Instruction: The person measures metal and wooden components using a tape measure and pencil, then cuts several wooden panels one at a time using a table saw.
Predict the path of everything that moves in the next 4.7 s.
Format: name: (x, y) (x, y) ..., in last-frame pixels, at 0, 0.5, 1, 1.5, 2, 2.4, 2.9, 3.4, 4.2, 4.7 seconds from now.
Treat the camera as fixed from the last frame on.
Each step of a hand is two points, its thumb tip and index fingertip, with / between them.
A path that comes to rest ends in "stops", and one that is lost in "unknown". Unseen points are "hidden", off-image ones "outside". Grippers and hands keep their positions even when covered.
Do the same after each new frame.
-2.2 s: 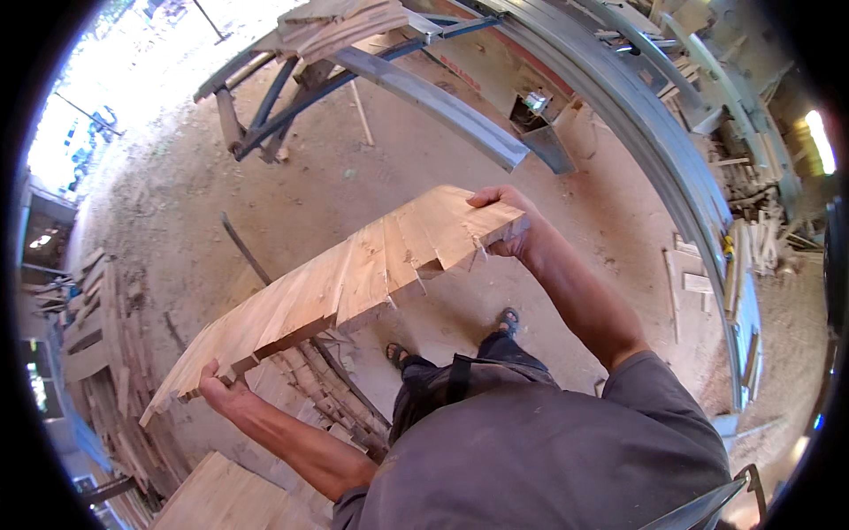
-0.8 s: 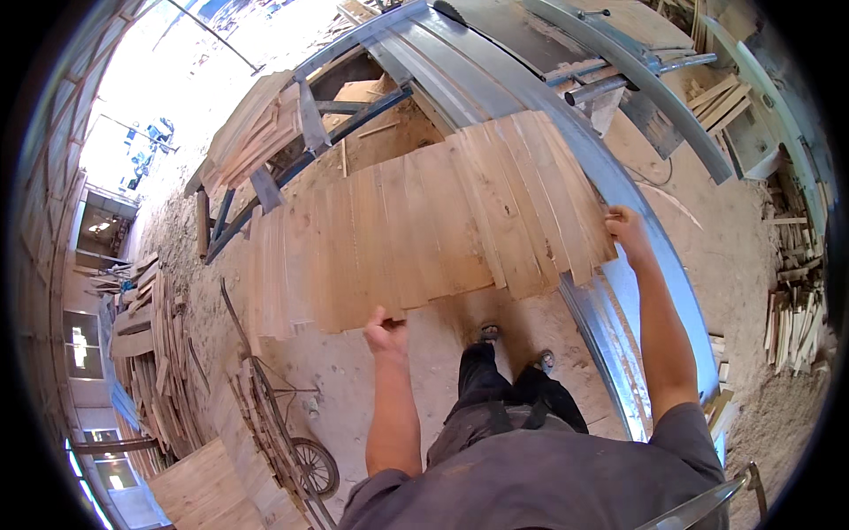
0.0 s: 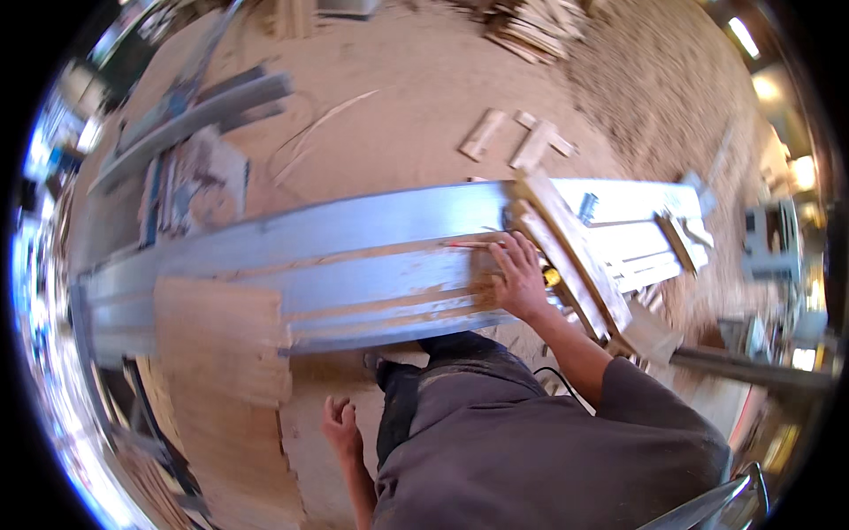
yellow tape measure with strap: hidden hidden hidden (513, 336) (540, 341) (545, 353) (606, 374) (601, 364) stops
left hand: (353, 410)/(338, 397) (359, 390)/(349, 371) (399, 377)/(395, 353) (502, 346)/(498, 330) (527, 338)/(527, 336) (528, 332)/(531, 323) (506, 214)/(498, 195) (495, 201)/(491, 191) (498, 209)/(491, 196) (499, 208)/(490, 197)
right hand: (507, 276)/(502, 245) (542, 293)/(550, 269) (530, 301)/(538, 279) (512, 334)/(520, 330) (533, 347)/(548, 334) (537, 354)/(542, 347) (600, 379)/(598, 372) (602, 365)/(599, 363) stops

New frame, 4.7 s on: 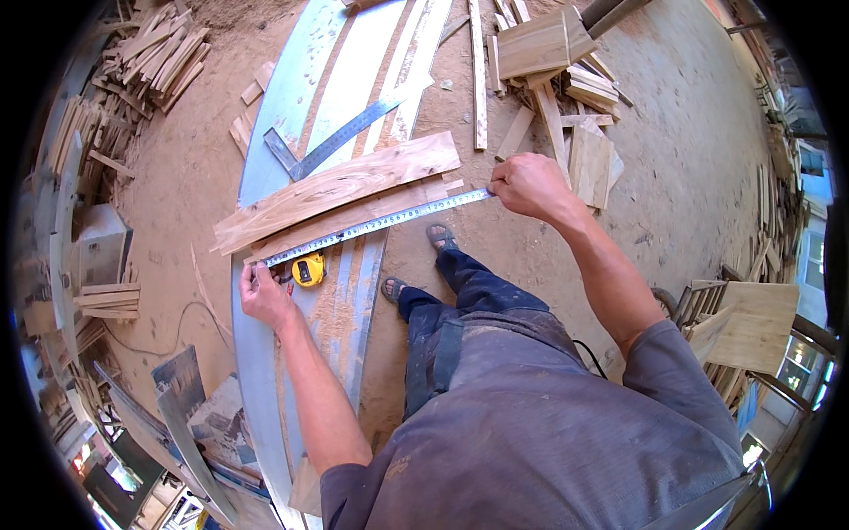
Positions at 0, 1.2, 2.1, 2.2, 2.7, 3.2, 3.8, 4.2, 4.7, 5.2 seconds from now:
yellow tape measure with strap: (499, 189) (507, 197) (493, 194) (492, 189) (413, 242) (440, 387) (473, 445) (470, 388) stops
left hand: (259, 264)/(251, 262) (240, 260)/(234, 253) (235, 268)/(223, 261) (236, 266)/(227, 259) (283, 301)/(293, 290) (372, 463)/(372, 456) (395, 483)/(403, 474) (423, 496)/(420, 492) (431, 486)/(424, 490) (436, 482)/(427, 486)
right hand: (497, 189)/(501, 188) (506, 193)/(509, 192) (491, 195)/(494, 191) (492, 191)/(496, 188) (403, 246)/(407, 237) (440, 368)/(441, 360) (477, 408)/(482, 395) (467, 393)/(472, 383) (463, 395)/(464, 384) (461, 393)/(463, 384)

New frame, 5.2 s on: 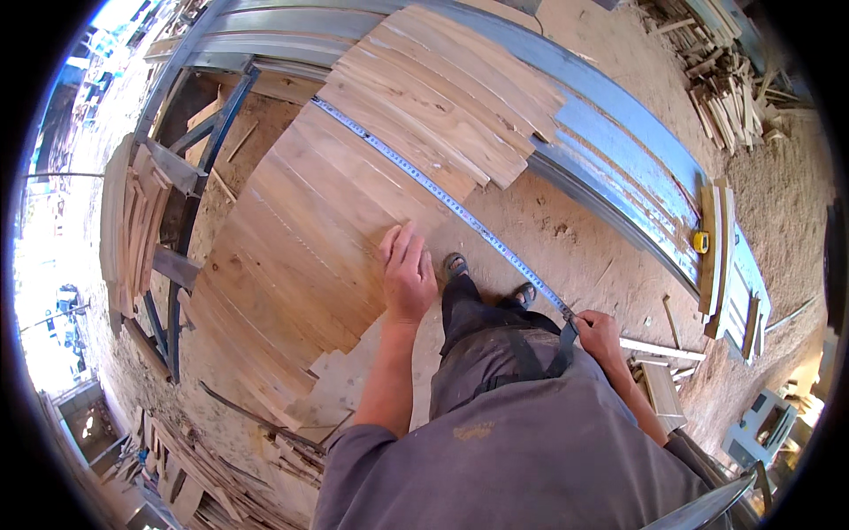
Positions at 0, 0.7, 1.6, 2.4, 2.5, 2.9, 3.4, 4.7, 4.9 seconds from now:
large glued wooden panel: (356, 199) (356, 199) (356, 199) (352, 184) (354, 177) (365, 137) (348, 86) outside outside
yellow tape measure with strap: (576, 322) (572, 327) (568, 314) (651, 212) (651, 206) hidden hidden hidden hidden
left hand: (424, 254)/(421, 237) (426, 295)/(424, 279) (426, 365)/(414, 353) (323, 337)/(324, 327) (323, 338)/(324, 329) (310, 339)/(313, 329) (346, 226)/(335, 228) (162, 154)/(167, 151) (149, 155)/(158, 149)
right hand: (578, 319)/(577, 320) (571, 323)/(570, 323) (559, 299)/(555, 305) (652, 210)/(653, 198) (650, 206)/(652, 191) (575, 80)/(585, 63) (501, 9)/(510, 1) (395, 44)/(390, 27) (399, 66)/(394, 52)

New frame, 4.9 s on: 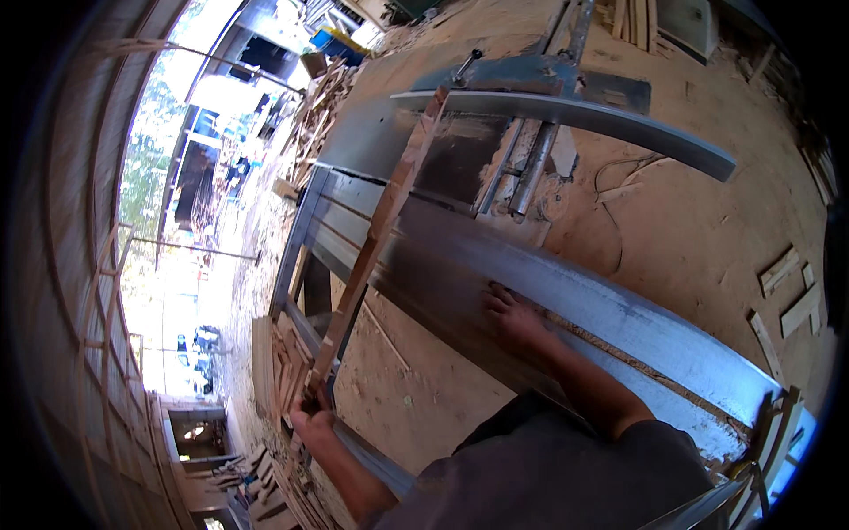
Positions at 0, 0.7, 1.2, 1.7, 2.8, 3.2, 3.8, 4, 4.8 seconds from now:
large glued wooden panel: (378, 238) (408, 290) (409, 290) (413, 267) (428, 253) (428, 265) (433, 267) (434, 264) (414, 266)
left hand: (298, 394)/(303, 382) (411, 401)/(413, 392) (437, 393)/(439, 385) (443, 355)/(444, 347) (515, 345)/(512, 343) (512, 341)/(509, 340) (495, 344)/(495, 343) (494, 344)/(495, 342) (468, 283)/(456, 275)
right hand: (493, 328)/(488, 308) (500, 327)/(490, 316) (474, 259)/(463, 234) (481, 214)/(470, 191) (478, 214)/(467, 192) (480, 210)/(466, 190) (481, 209)/(466, 188) (482, 208)/(468, 188) (485, 205)/(474, 186)

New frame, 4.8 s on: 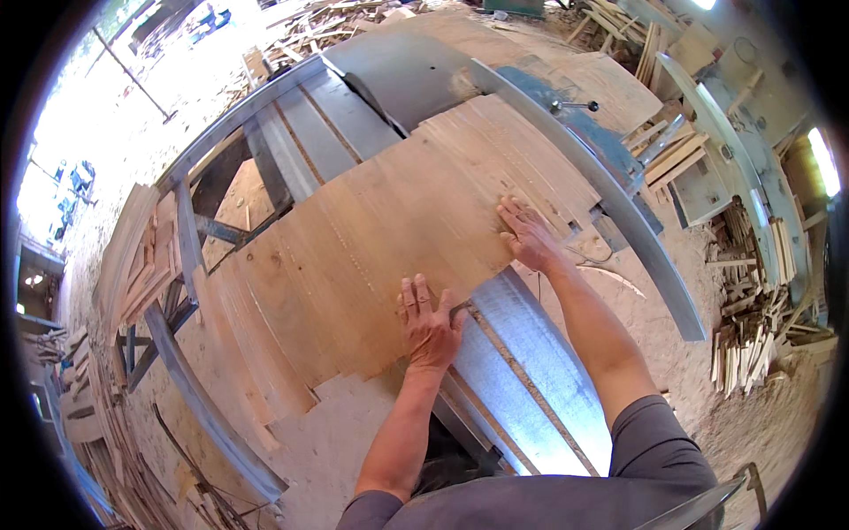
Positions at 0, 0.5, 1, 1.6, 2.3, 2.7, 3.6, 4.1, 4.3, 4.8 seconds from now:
large glued wooden panel: (385, 245) (406, 231) (424, 224) (410, 238) (399, 240) (407, 239) (397, 245) (389, 249) (389, 254) (372, 266)
metal sliding saw table: (504, 351) (495, 347) (501, 345) (497, 336) (495, 340) (499, 334) (495, 326) (491, 314) stops
right hand: (507, 234)/(505, 207) (576, 256)/(566, 236) (579, 228)/(562, 216) (576, 225)/(556, 212) (564, 240)/(557, 211) (581, 227)/(557, 210) (578, 222)/(554, 206) stops

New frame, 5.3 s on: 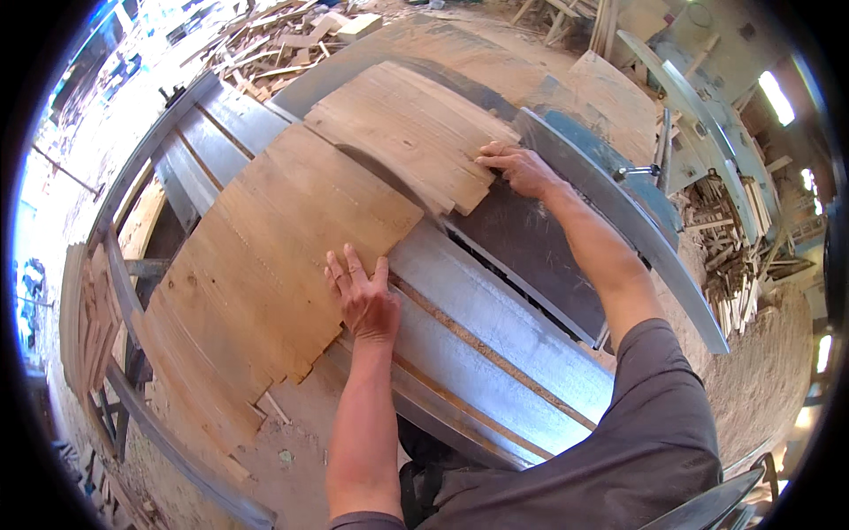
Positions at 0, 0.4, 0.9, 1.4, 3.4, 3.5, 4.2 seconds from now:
large glued wooden panel: (272, 258) (268, 259) (255, 275) (258, 260) (244, 240) stops
small wooden panel piece: (409, 135) (412, 125) (424, 147) (424, 147) (428, 112) (431, 112) (426, 94)
metal sliding saw table: (418, 278) (409, 274) (399, 286) (385, 277) (381, 243) stops
left hand: (373, 283)/(378, 258) (377, 276)/(383, 257) (379, 282)/(378, 252) (370, 261)/(369, 246) (376, 143)/(376, 149) (379, 141)/(378, 148) (397, 120)/(394, 122)
right hand: (510, 172)/(480, 160) (516, 153)/(495, 137) (583, 348)/(571, 343) (466, 420)/(461, 407) (380, 166)/(380, 165) (381, 166)/(381, 165) (376, 158)/(380, 161)

